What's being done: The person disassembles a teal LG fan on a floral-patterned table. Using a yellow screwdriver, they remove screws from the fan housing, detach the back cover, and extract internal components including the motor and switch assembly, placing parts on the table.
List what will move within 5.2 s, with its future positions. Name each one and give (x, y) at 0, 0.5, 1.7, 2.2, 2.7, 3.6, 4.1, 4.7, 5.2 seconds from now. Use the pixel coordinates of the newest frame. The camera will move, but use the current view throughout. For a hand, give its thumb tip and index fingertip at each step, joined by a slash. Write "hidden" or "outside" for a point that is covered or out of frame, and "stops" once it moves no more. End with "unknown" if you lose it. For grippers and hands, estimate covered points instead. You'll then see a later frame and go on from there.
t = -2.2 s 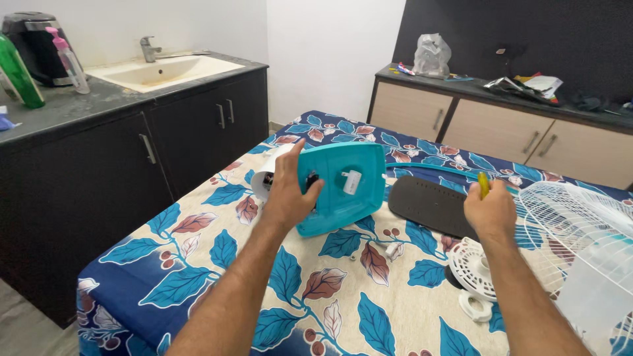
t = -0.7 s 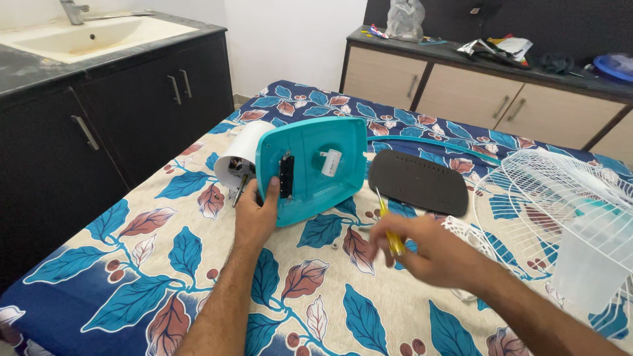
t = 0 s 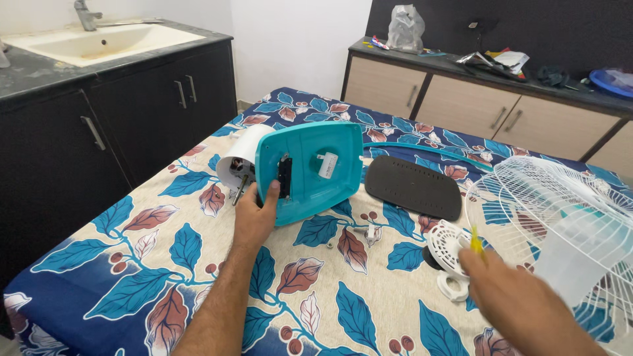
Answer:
yellow screwdriver: (476, 242) (495, 210) (315, 197) (324, 203) (320, 183) (322, 182) (319, 177) stops
left hand: (278, 182)/(275, 195) (280, 185)/(278, 192) (289, 186)/(276, 185) (287, 189)/(279, 181) (290, 186)/(283, 182) (292, 185)/(283, 180) (292, 186)/(285, 182) (295, 187)/(287, 181) (297, 189)/(289, 180)
right hand: (487, 299)/(474, 267) (489, 239)/(490, 231) (311, 199)/(305, 188) (322, 205)/(321, 194) (315, 183)/(315, 178) (319, 181)/(319, 177) (319, 174)/(325, 193) (312, 179)/(326, 183) (316, 172)/(330, 188)

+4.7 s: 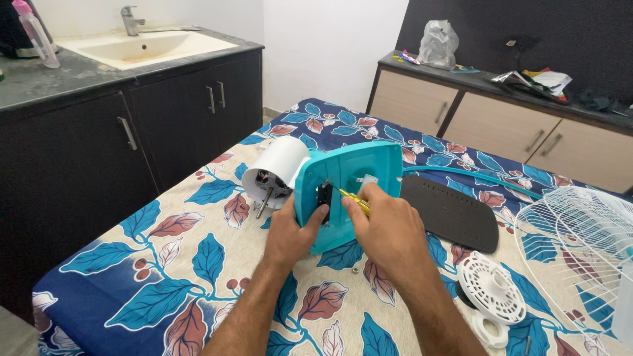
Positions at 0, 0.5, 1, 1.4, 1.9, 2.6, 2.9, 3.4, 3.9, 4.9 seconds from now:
yellow screwdriver: (354, 200) (355, 201) (358, 201) (361, 203) (358, 200) (344, 176) (339, 178) (333, 183) (333, 188) (333, 188)
right hand: (347, 203)/(362, 208) (353, 195)/(365, 213) (348, 203)/(365, 202) (350, 193)/(361, 205) (349, 198)/(366, 203) (332, 179)/(345, 192) (333, 186)/(345, 186) (332, 187)/(342, 184) (333, 191)/(343, 188) (333, 191)/(339, 185)

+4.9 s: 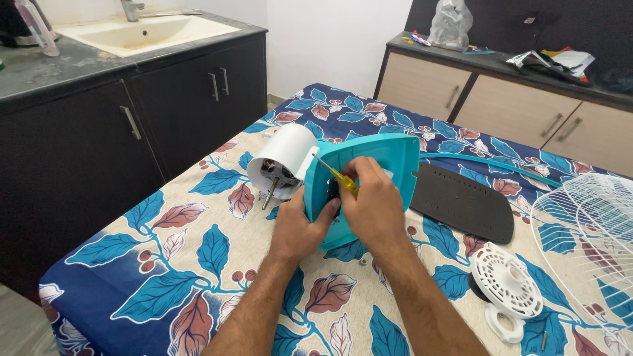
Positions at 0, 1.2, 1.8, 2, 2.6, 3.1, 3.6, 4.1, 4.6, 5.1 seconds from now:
yellow screwdriver: (341, 178) (345, 177) (345, 178) (358, 170) (454, 167) (400, 166) (379, 181) (380, 185) (382, 183) (386, 183)
left hand: (337, 202)/(326, 191) (335, 201)/(326, 190) (336, 200)/(327, 190) (337, 202)/(327, 188) (317, 191)/(301, 184) (316, 194)/(289, 181) (324, 196)/(295, 186) (325, 198)/(296, 187) (333, 198)/(302, 187) (335, 198)/(304, 185)
right hand: (341, 181)/(347, 175) (339, 177)/(350, 165) (340, 177)/(346, 173) (352, 171)/(359, 169) (448, 168)/(450, 172) (408, 176)/(403, 177) (385, 183)/(387, 193) (389, 181)/(384, 201) (388, 180)/(390, 206) (382, 182)/(392, 189)

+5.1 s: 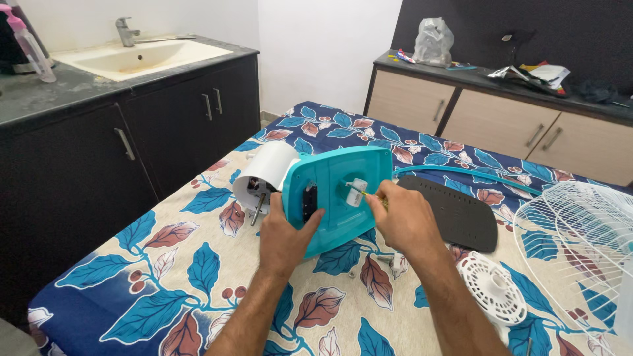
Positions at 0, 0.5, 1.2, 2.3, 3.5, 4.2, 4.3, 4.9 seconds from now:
yellow screwdriver: (370, 196) (364, 196) (365, 195) (374, 198) (358, 192) (355, 191) (355, 191) (364, 195)
right hand: (366, 195)/(376, 201) (363, 199)/(382, 210) (362, 201)/(379, 206) (363, 193)/(384, 217) (358, 197)/(376, 206) (361, 197)/(379, 214) (359, 198)/(379, 211) (357, 198)/(379, 206)

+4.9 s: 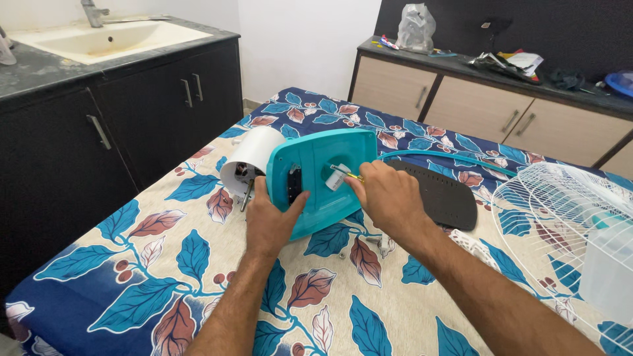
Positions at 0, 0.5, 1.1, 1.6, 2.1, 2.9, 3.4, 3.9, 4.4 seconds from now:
yellow screwdriver: (353, 176) (346, 173) (344, 161) (342, 164) (347, 161) (349, 163) (394, 165) (375, 170) (366, 187)
white capacitor with wires: (336, 178) (336, 178) (333, 179) (333, 179) (333, 179) (334, 173) (380, 189) (356, 190) (350, 213)
right hand: (347, 179)/(368, 186) (350, 176)/(368, 187) (333, 161)/(343, 167) (334, 165)/(345, 169) (336, 165)/(345, 174) (338, 165)/(344, 165) (381, 175)/(381, 177) (361, 182)/(358, 181) (355, 197)/(353, 199)

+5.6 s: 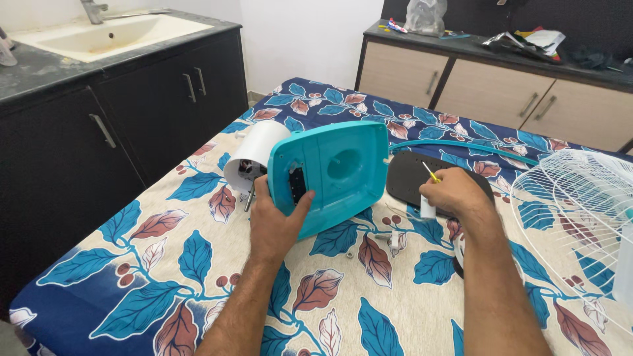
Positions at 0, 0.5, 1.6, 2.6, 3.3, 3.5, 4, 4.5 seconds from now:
yellow screwdriver: (433, 176) (418, 185) (322, 181) (313, 189) (307, 190) (309, 186) (314, 189) (398, 187)
white capacitor with wires: (427, 206) (405, 217) (392, 223) stops
black switch assembly: (297, 184) (297, 184) (302, 184) (304, 182) (304, 180) (306, 181) (311, 182) (395, 202)
left hand: (311, 194)/(280, 177) (311, 194)/(280, 177) (272, 182)/(279, 179) (275, 181)/(281, 185) (286, 187)/(280, 180) stops
right hand: (426, 190)/(428, 189) (415, 201)/(415, 208) (300, 188)/(309, 188) (295, 192)/(308, 176) (296, 193)/(315, 191) (296, 195)/(314, 192) (302, 195)/(319, 191) (391, 205)/(399, 208)

